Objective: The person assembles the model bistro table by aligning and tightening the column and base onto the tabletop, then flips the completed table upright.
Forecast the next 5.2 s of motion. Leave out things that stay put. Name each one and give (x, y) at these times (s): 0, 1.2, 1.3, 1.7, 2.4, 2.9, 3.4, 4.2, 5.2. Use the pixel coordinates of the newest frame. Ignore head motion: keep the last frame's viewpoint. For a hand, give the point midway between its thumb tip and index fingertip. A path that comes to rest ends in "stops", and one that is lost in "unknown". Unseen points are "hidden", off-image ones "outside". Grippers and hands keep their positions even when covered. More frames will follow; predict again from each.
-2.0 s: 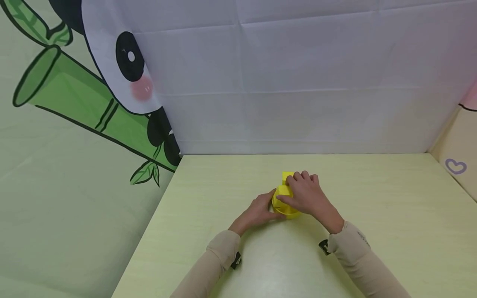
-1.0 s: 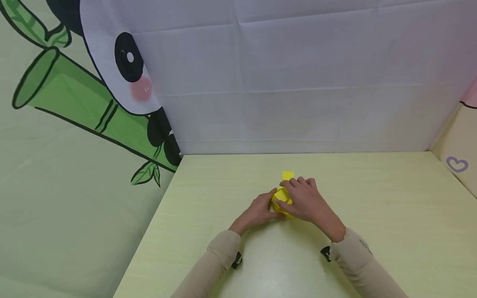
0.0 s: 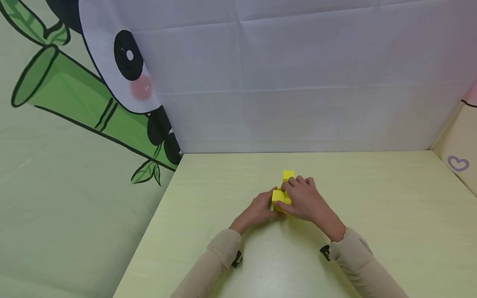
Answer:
right hand: (273, 198) (269, 194) (270, 193) (272, 192) (272, 188) (277, 190) (278, 190) (279, 196) (273, 199)

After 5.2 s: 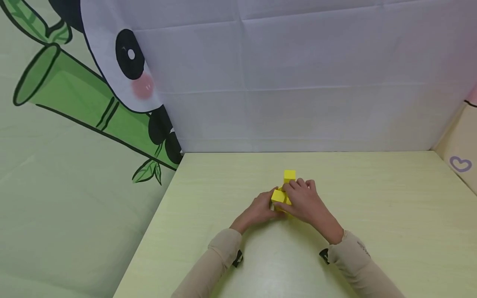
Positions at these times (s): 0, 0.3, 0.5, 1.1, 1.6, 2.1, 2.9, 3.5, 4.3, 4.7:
yellow round model table: (288, 199) (288, 200) (288, 200) (287, 200) (288, 200) (288, 200) (290, 201) (291, 201) (293, 202) (296, 192)
yellow block-shaped table leg: (279, 198) (279, 198) (277, 196) (275, 196) (275, 196) (276, 195) (277, 197) (278, 197) (280, 194) (283, 181)
right hand: (274, 199) (275, 199) (273, 199) (268, 195) (269, 195) (269, 195) (309, 188) (293, 210) (296, 209) (298, 200)

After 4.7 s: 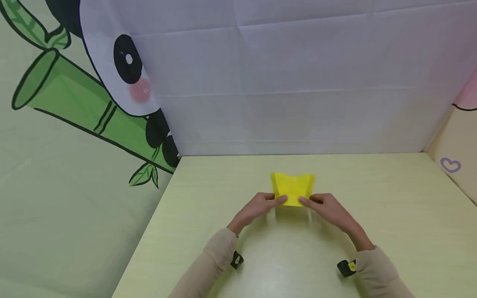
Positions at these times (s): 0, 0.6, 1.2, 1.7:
right hand: (294, 202) (307, 197) (303, 194) (305, 191)

